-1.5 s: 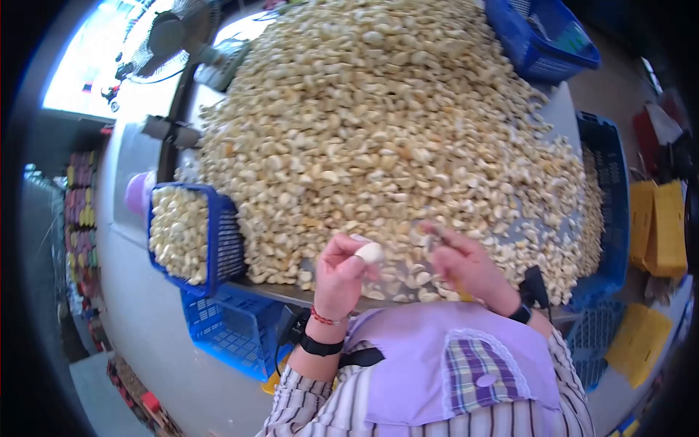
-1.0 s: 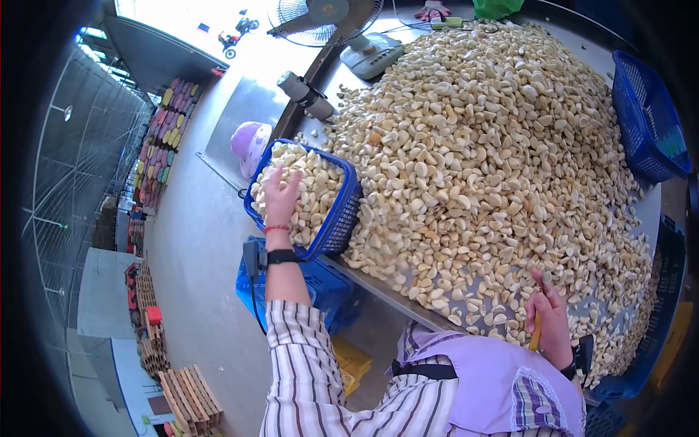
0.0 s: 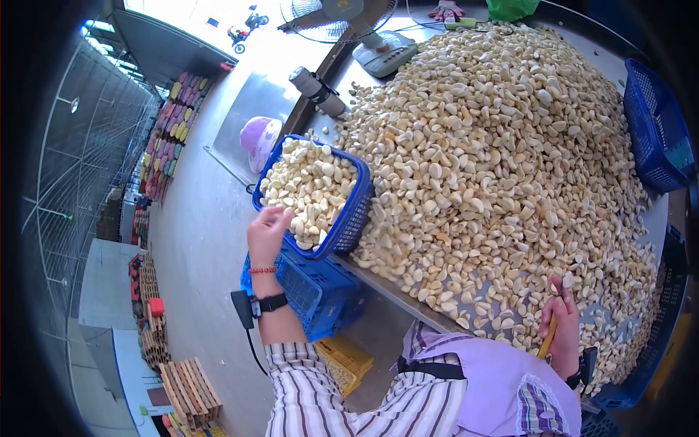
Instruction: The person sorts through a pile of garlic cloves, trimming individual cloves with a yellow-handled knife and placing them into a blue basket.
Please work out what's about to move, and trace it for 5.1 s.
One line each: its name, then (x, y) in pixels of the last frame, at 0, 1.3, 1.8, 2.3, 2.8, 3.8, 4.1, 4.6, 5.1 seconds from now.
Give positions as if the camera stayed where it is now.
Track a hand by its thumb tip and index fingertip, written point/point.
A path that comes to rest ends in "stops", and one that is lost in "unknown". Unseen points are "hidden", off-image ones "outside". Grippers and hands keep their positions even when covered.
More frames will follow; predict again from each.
garlic clove: (287, 212) (534, 300) (453, 266) (318, 182) hidden hidden hidden hidden hidden
left hand: (289, 217)/(282, 213) (520, 308)/(525, 299) (443, 263)/(443, 263) (331, 205)/(329, 194) (321, 191)/(315, 186) (318, 160)/(324, 157) (319, 160)/(315, 144) (322, 174)/(317, 166) (314, 171)/(313, 160)
right hand: (556, 298)/(554, 280) (537, 326)/(541, 286) (551, 308)/(549, 283) (549, 305)/(545, 283) unknown

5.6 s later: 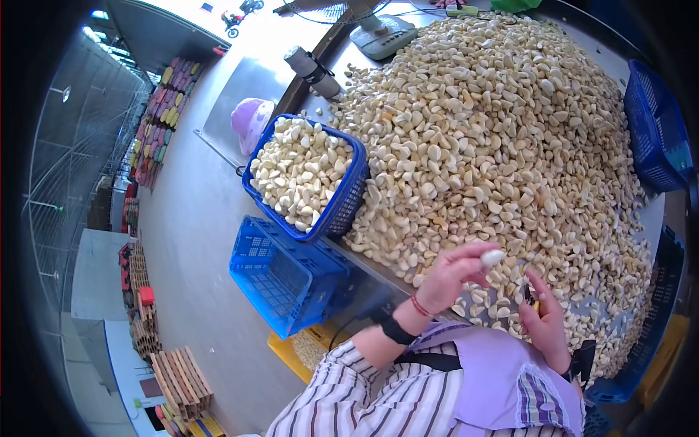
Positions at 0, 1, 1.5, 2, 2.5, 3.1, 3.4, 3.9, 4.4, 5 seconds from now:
yellow-handled knife: (535, 303) (591, 316) (613, 330) (586, 330) (569, 312) (579, 325) (575, 305) (578, 337) (586, 327) (583, 301)
garlic clove: hidden hidden hidden hidden hidden (566, 242) (567, 273) (590, 268) hidden hidden
garlic clove: hidden hidden hidden hidden hidden hidden hidden hidden (579, 225) (584, 291)
left hand: (474, 257)/(489, 241) (497, 231)/(493, 223) (545, 258)/(544, 255) (540, 260)/(536, 253) (557, 293)/(559, 284) (560, 242)/(563, 235) (564, 278)/(570, 272) (588, 275)/(590, 273) (582, 232)/(580, 226) (582, 292)/(582, 284)
right hand: (523, 309)/(530, 273) (600, 287)/(595, 267) (632, 309)/(628, 293) (600, 302)/(595, 286) (563, 311)/(571, 281) (588, 301)/(590, 279) (571, 305)/(582, 277) (588, 300)/(588, 277) (600, 302)/(602, 284) (585, 303)/(585, 279)

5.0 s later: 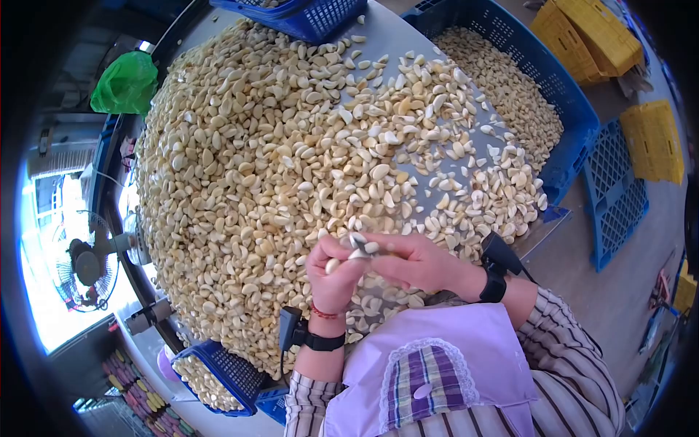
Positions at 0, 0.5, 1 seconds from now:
yellow-handled knife: (377, 252) (458, 215) (476, 197)
left hand: (360, 257)/(346, 257) (381, 171)/(380, 155) (349, 105)/(344, 102)
right hand: (375, 260)/(358, 231) (457, 174)/(436, 155) (480, 151)/(453, 143)

